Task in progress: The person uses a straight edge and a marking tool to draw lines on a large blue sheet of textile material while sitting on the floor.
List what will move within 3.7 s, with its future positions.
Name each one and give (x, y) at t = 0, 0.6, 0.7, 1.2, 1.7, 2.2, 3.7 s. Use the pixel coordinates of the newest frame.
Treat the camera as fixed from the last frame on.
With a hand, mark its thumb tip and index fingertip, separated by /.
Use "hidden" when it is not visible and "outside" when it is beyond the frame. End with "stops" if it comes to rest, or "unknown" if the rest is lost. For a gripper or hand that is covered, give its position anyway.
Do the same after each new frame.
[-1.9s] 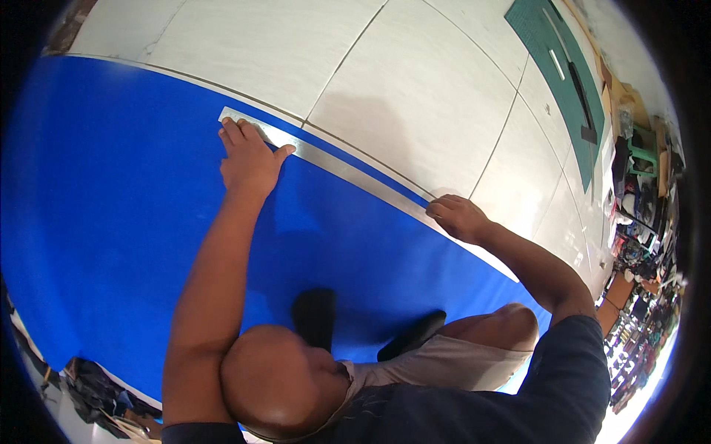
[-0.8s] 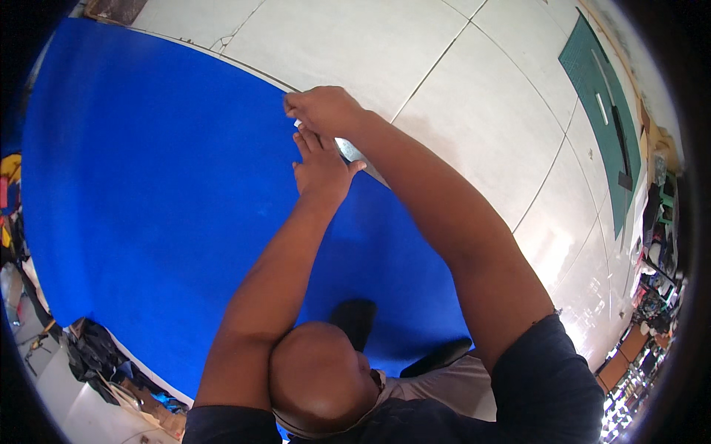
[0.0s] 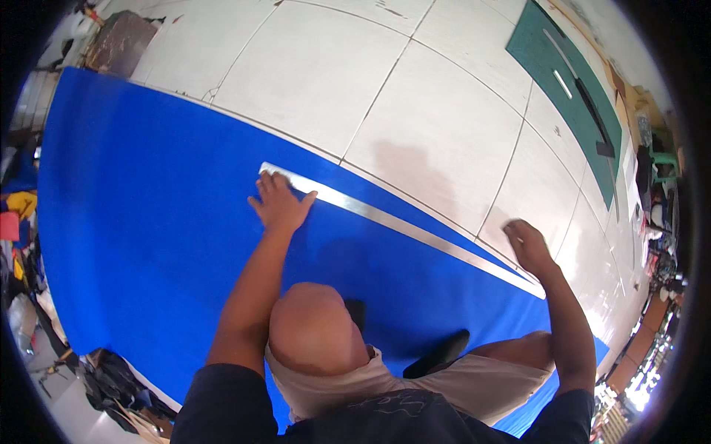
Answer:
long metal ruler: (402, 226) (368, 204) (368, 204) (371, 205) (369, 204) (369, 204) (336, 187)
thin marking pen: (508, 226) (587, 354) (585, 369) (544, 301) (489, 237) (547, 210) (456, 264)
left hand: (312, 193)/(271, 172) (278, 169)/(239, 151) (278, 170)/(239, 151) (262, 169)/(226, 149) (195, 182)/(176, 172) (219, 193)/(204, 178) (229, 138)/(203, 127)
right hand: (508, 232)/(505, 228) (582, 349)/(577, 345) (580, 361)/(574, 359) (532, 310)/(529, 294) (492, 254)/(486, 250) (544, 207)/(544, 202) (447, 271)/(461, 252)

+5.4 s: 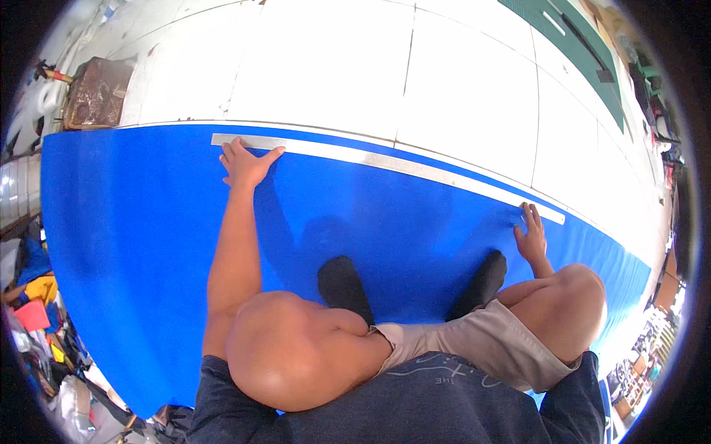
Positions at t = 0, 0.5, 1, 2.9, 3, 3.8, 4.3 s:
long metal ruler: (396, 164) (395, 164) (395, 164) (398, 165) (399, 166) (411, 171) (404, 168)

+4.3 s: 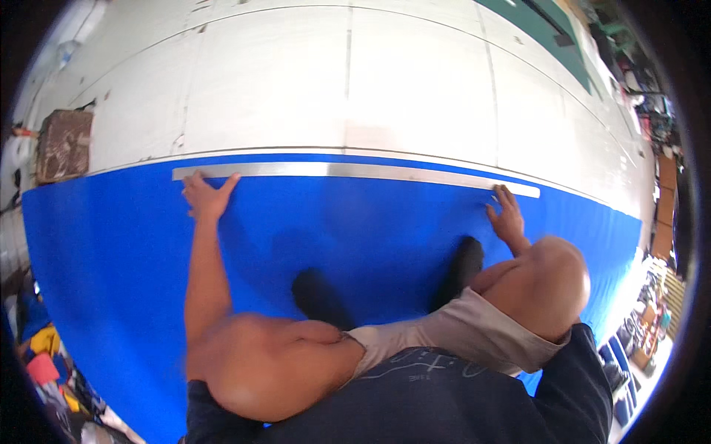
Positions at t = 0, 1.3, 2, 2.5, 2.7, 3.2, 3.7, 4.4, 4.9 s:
long metal ruler: (358, 171) (322, 169) (269, 172) (268, 171) (266, 172) (271, 171) (294, 173) (300, 172) (338, 175)
thin marking pen: (493, 201) (428, 79) (174, 166) (169, 173) (170, 168) (171, 165) (270, 160) (200, 165) (440, 146)
left hand: (234, 180)/(194, 174) (241, 177)/(189, 174) (248, 175)/(197, 174) (248, 172)/(198, 172) (247, 174)/(196, 173) (247, 174)/(196, 173) (245, 176)/(194, 174) (242, 180)/(191, 177) (238, 186)/(192, 178)
right hand: (487, 207)/(494, 184) (428, 83)/(434, 85) (170, 166)/(175, 160) (166, 173)/(169, 168) (168, 169)/(170, 164) (167, 162)/(171, 159) (274, 162)/(273, 159) (213, 171)/(209, 167) (444, 159)/(439, 157)

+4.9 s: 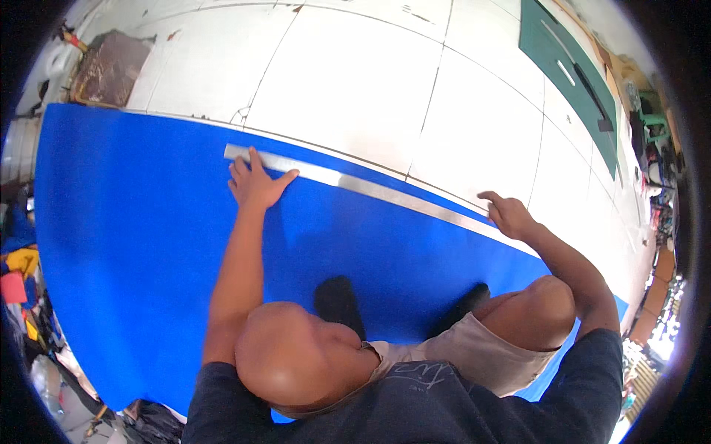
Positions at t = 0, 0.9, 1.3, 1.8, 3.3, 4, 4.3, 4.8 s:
long metal ruler: (394, 198) (426, 248) (470, 316) outside outside outside outside outside
thin marking pen: (489, 201) (480, 247) hidden hidden hidden hidden hidden hidden
left hand: (297, 176)/(251, 151) (330, 365)/(323, 341) (333, 422)/(324, 410) outside outside outside outside outside
right hand: (489, 214)/(484, 210) (474, 251)/(479, 243) (485, 333)/(495, 321) outside outside outside outside outside

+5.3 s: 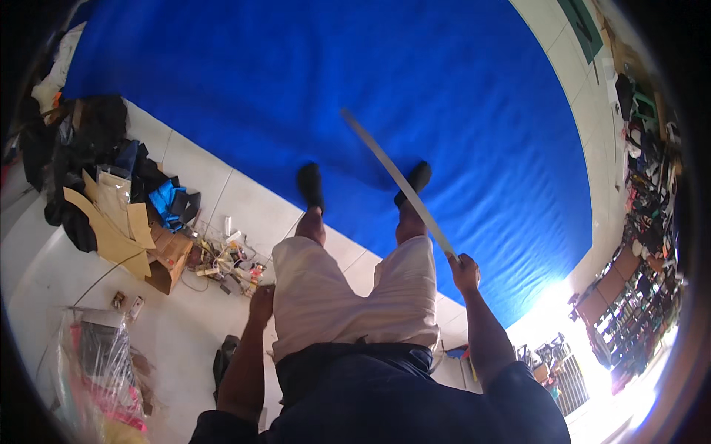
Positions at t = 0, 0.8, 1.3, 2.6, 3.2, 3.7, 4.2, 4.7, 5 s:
long metal ruler: (433, 229) (406, 245) (401, 225) (384, 169) (383, 172) (384, 173) (392, 163) (397, 159) (397, 158)
thin marking pen: hidden hidden hidden (396, 188) (391, 190) (390, 192) (405, 184) (412, 180) (411, 181)
left hand: (276, 291)/(275, 290) (252, 271)/(253, 272) (240, 220)/(236, 216) (308, 139)/(314, 120) (302, 138)/(308, 118) (309, 143)/(312, 121) (324, 122)/(327, 101) stops
right hand: (450, 254)/(459, 267) (415, 261)/(422, 268) (405, 243)/(416, 241) (394, 189)/(403, 183) (390, 190)/(397, 185) (388, 192)/(399, 186) (404, 183)/(411, 176) (411, 179)/(418, 174) (411, 179)/(418, 173)

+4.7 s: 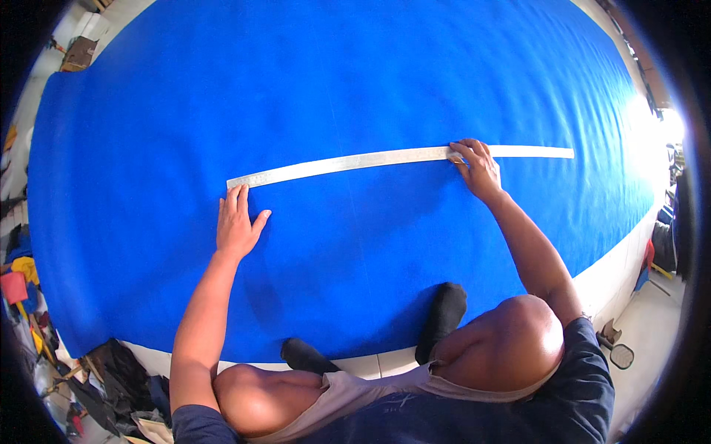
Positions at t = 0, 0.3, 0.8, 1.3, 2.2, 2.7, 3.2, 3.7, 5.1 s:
long metal ruler: (407, 155) (404, 154) (405, 149) (404, 147) (399, 147) (364, 154) (349, 154) (365, 153) (313, 171)
thin marking pen: (458, 162) (458, 165) (456, 161) (455, 161) (455, 161) (341, 132) (224, 176) (227, 176) (347, 180)
left hand: (267, 213)/(244, 186) (267, 214)/(241, 186) (268, 215)/(239, 185) (269, 216)/(238, 185) (272, 218)/(240, 184) (280, 215)/(242, 183) (294, 210)/(251, 176) (295, 209)/(254, 177) (220, 214)/(190, 210)
right hand: (455, 161)/(453, 146) (456, 162)/(454, 143) (456, 158)/(453, 138) (455, 159)/(451, 134) (456, 160)/(451, 134) (333, 122)/(335, 123) (220, 178)/(226, 173) (222, 179)/(227, 173) (341, 183)/(338, 170)

